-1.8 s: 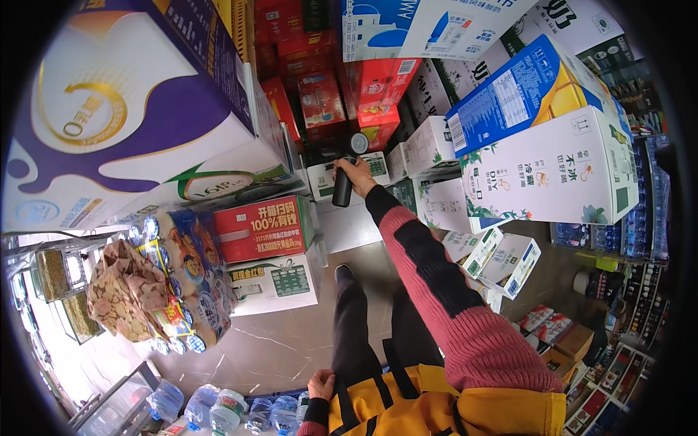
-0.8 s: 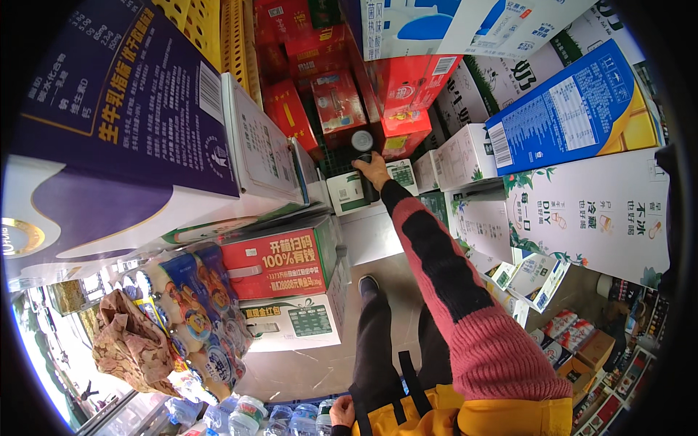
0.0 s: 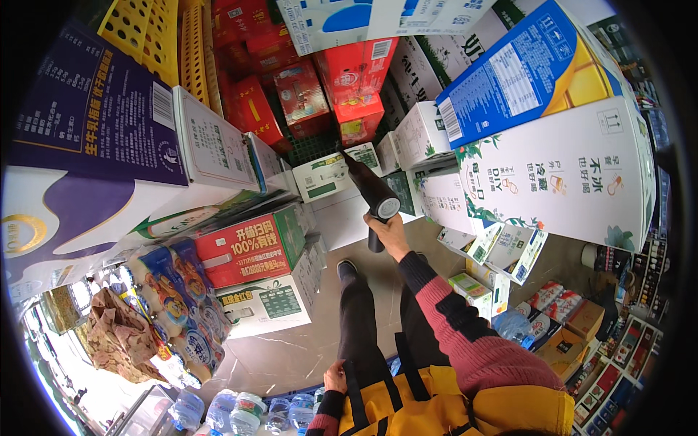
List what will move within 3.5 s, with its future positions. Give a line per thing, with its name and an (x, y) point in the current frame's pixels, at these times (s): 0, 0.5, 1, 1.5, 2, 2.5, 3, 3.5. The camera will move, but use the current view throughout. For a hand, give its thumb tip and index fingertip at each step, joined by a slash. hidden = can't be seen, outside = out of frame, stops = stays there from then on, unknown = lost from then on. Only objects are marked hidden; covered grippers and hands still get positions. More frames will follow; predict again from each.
black handheld vacuum cleaner: (374, 193) (414, 251) (418, 238) (480, 290) (496, 292) (491, 291) (478, 283) (467, 283)
left hand: (344, 367)/(345, 362) (346, 355)/(348, 350) (358, 346)/(358, 340) (377, 263)/(362, 252) (357, 284)/(356, 281) (365, 290)/(362, 288) (274, 361)/(254, 358) (262, 370)/(256, 365)
right hand: (366, 218)/(369, 213) (405, 280)/(407, 271) (418, 270)/(420, 260) (497, 324)/(493, 311) (514, 324)/(506, 309) (511, 323)/(503, 309) (494, 315)/(488, 303) (486, 315)/(480, 302)

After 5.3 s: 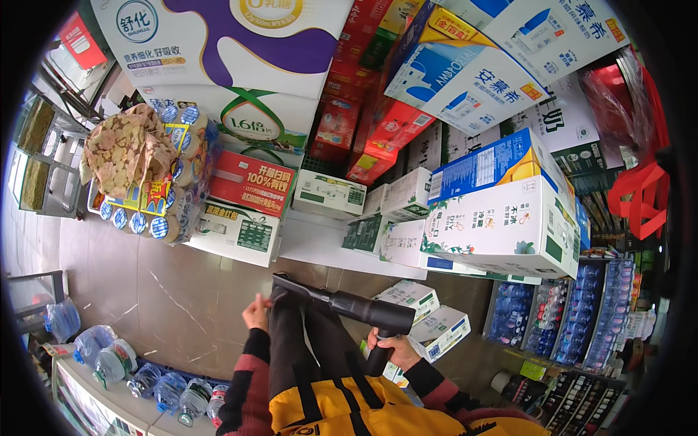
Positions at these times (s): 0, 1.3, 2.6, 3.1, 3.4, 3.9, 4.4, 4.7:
black handheld vacuum cleaner: (365, 311) (355, 287) (291, 327) (287, 336) (278, 336) (271, 334) (276, 340) (280, 340)
white and green milk carton box: (329, 195) (329, 195) (328, 202) (324, 235) (332, 281) (355, 333) (370, 352) (373, 357)
left hand: (259, 293)/(267, 302) (237, 302)/(236, 300) (292, 359)/(278, 348) (282, 367)/(270, 353) (265, 366)/(254, 346) (254, 361)/(249, 339) (257, 360)/(255, 338) (261, 363)/(258, 341)
right hand: (379, 344)/(376, 334) (355, 319)/(354, 304) (322, 217)/(327, 208) (314, 238)/(320, 241) (324, 283)/(331, 289) (346, 333)/(345, 336) (365, 349)/(359, 353) (368, 356)/(364, 359)

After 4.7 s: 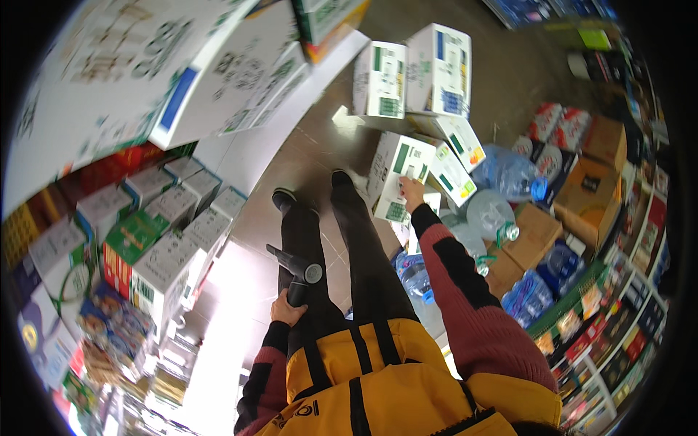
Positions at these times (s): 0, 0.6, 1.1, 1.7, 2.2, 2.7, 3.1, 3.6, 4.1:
black handheld vacuum cleaner: (301, 268) (311, 314) (357, 329) (335, 329) (279, 295) (225, 175) (211, 155) (209, 157) (220, 157)
white and green milk carton box: (401, 177) (312, 242) (266, 297) stops
left hand: (305, 306)/(288, 290) (341, 334)/(329, 332) (374, 341)/(369, 339) (356, 341)/(349, 341) (306, 316)/(290, 306) (329, 299)/(304, 307) (322, 283)/(301, 299) stops
right hand: (400, 177)/(402, 184) (331, 240)/(340, 234) (282, 288)/(285, 281) (300, 297)/(295, 291) (288, 313)/(288, 309) (238, 191)/(238, 187) (217, 171)/(220, 166) (214, 166)/(217, 168) (221, 173)/(225, 169)

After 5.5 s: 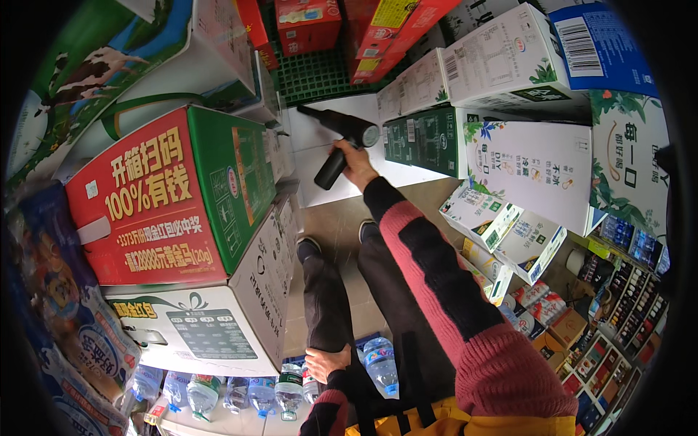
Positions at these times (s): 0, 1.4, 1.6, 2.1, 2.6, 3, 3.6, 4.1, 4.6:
black handheld vacuum cleaner: (351, 129) (388, 184) (364, 128) (326, 68) (334, 65) (354, 51) (350, 26) hidden (352, 40)
left hand: (345, 348)/(310, 353) (346, 345)/(314, 350) (346, 343)/(313, 348) (338, 334)/(303, 340) (336, 327)/(301, 332) (334, 319)/(306, 329) (331, 324)/(297, 329) (331, 343)/(314, 336) (336, 362)/(322, 359)
right hand: (334, 141)/(338, 140) (370, 203)/(375, 203) (344, 147)/(348, 145) (311, 88)/(315, 89) (319, 89)/(326, 83) (333, 71)/(332, 79) (320, 54)/(332, 46) outside (321, 71)/(344, 51)

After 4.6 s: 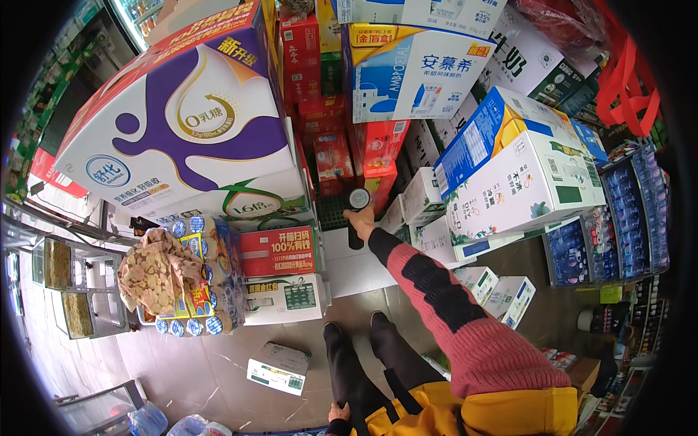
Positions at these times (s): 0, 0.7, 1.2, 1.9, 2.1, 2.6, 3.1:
black handheld vacuum cleaner: (357, 197) (345, 176) (369, 230) (394, 246) (398, 255) (410, 250) (417, 253)
left hand: (348, 401)/(336, 402) (348, 406)/(338, 404) (342, 407)/(332, 405) (335, 407)/(326, 404) stops
right hand: (343, 214)/(354, 202) (333, 193)/(337, 185) (355, 245)/(360, 240) (377, 260)/(383, 257) (381, 268)/(386, 264) (391, 264)/(396, 260) (398, 268)/(405, 264)

